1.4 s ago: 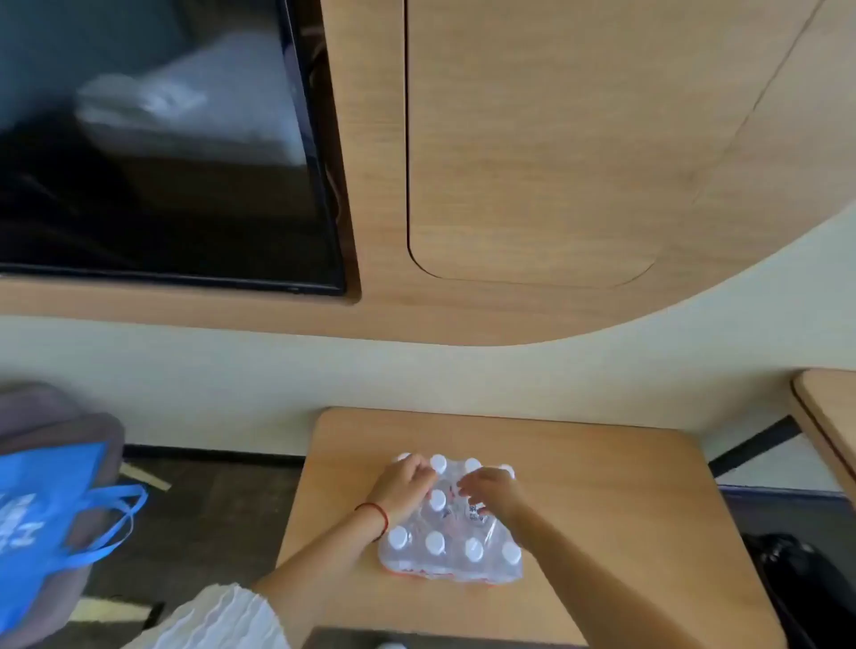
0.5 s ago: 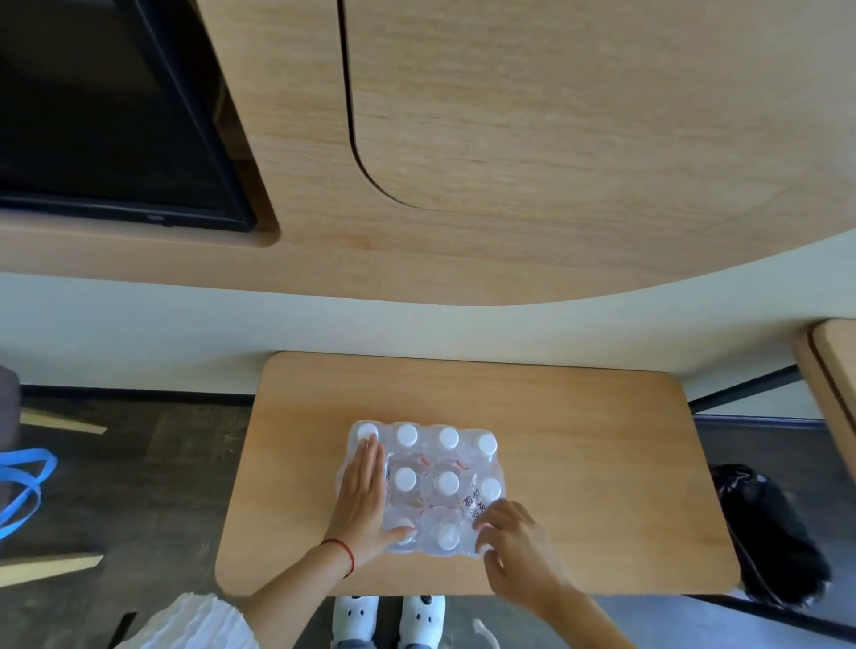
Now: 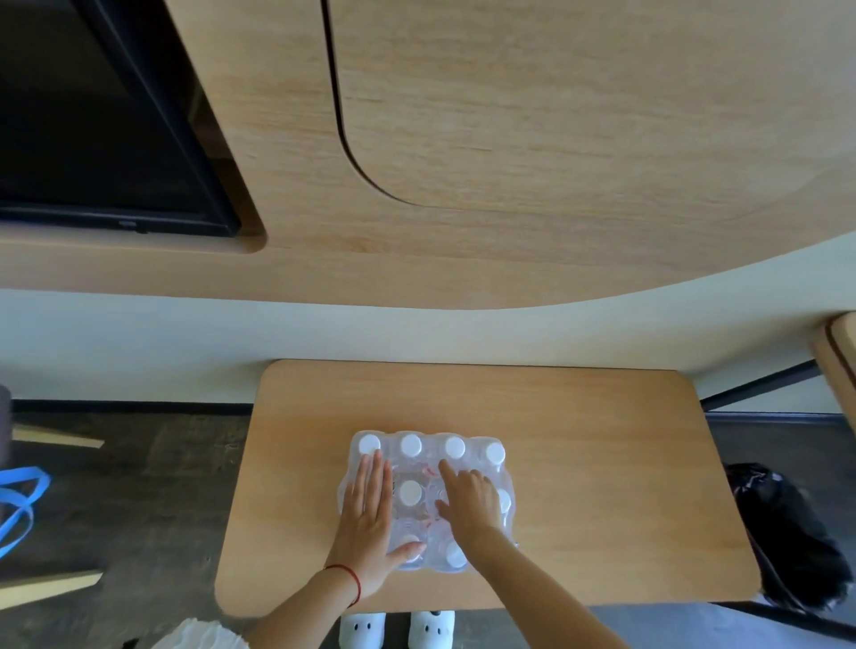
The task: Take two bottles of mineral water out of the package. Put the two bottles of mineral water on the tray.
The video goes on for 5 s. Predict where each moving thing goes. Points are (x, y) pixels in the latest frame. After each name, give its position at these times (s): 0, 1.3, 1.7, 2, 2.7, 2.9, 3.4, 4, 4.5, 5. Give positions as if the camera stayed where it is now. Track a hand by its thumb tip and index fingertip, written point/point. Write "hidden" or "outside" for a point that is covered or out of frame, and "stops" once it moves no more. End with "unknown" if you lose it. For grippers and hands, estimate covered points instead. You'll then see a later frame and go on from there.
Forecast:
clear water bottle with white cap and red-white label: hidden (388, 498) (392, 481) (386, 476) (377, 464) (450, 457) outside outside outside outside
clear water bottle with white cap and red-white label: hidden hidden hidden hidden (516, 507) (639, 597) outside hidden hidden hidden
left hand: (424, 531)/(379, 456) (422, 536)/(404, 492) (422, 516)/(403, 471) (420, 514)/(399, 469) (420, 512)/(400, 464) (489, 533)/(467, 457) outside outside outside outside
right hand: (438, 490)/(445, 457) (423, 529)/(420, 478) (400, 503)/(403, 478) (400, 500)/(400, 474) (561, 414)/(534, 416) (751, 434)/(692, 462) outside unknown

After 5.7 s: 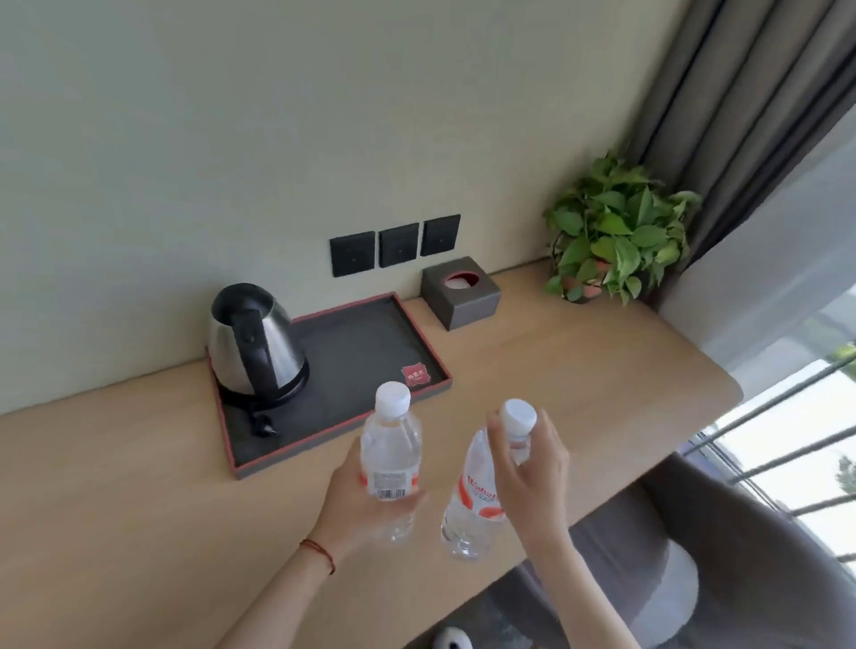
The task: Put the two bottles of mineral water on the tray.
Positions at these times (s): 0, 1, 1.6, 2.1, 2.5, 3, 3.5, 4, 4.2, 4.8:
clear water bottle with white cap and red-white label: (391, 466) (393, 433) (410, 424) (410, 419) (409, 412) (410, 413) (409, 414) (399, 398) (367, 335) (340, 292)
clear water bottle with white cap and red-white label: (484, 484) (460, 397) (455, 380) (380, 294) (371, 285) stops
left hand: (425, 497)/(400, 459) (433, 445)/(392, 419) (403, 387)/(392, 395) (404, 394)/(393, 398) (406, 387)/(394, 398) (406, 389)/(395, 399) (405, 390)/(393, 398) (412, 377)/(391, 376) (364, 299)/(349, 304) (343, 279)/(335, 261)
right hand: (490, 417)/(501, 435) (449, 378)/(448, 371) (437, 347)/(456, 335) (363, 264)/(370, 250) (356, 251)/(371, 237) (357, 246)/(370, 236) (356, 250)/(367, 233) (358, 252)/(367, 235) (359, 252)/(368, 237) (355, 255)/(361, 239)

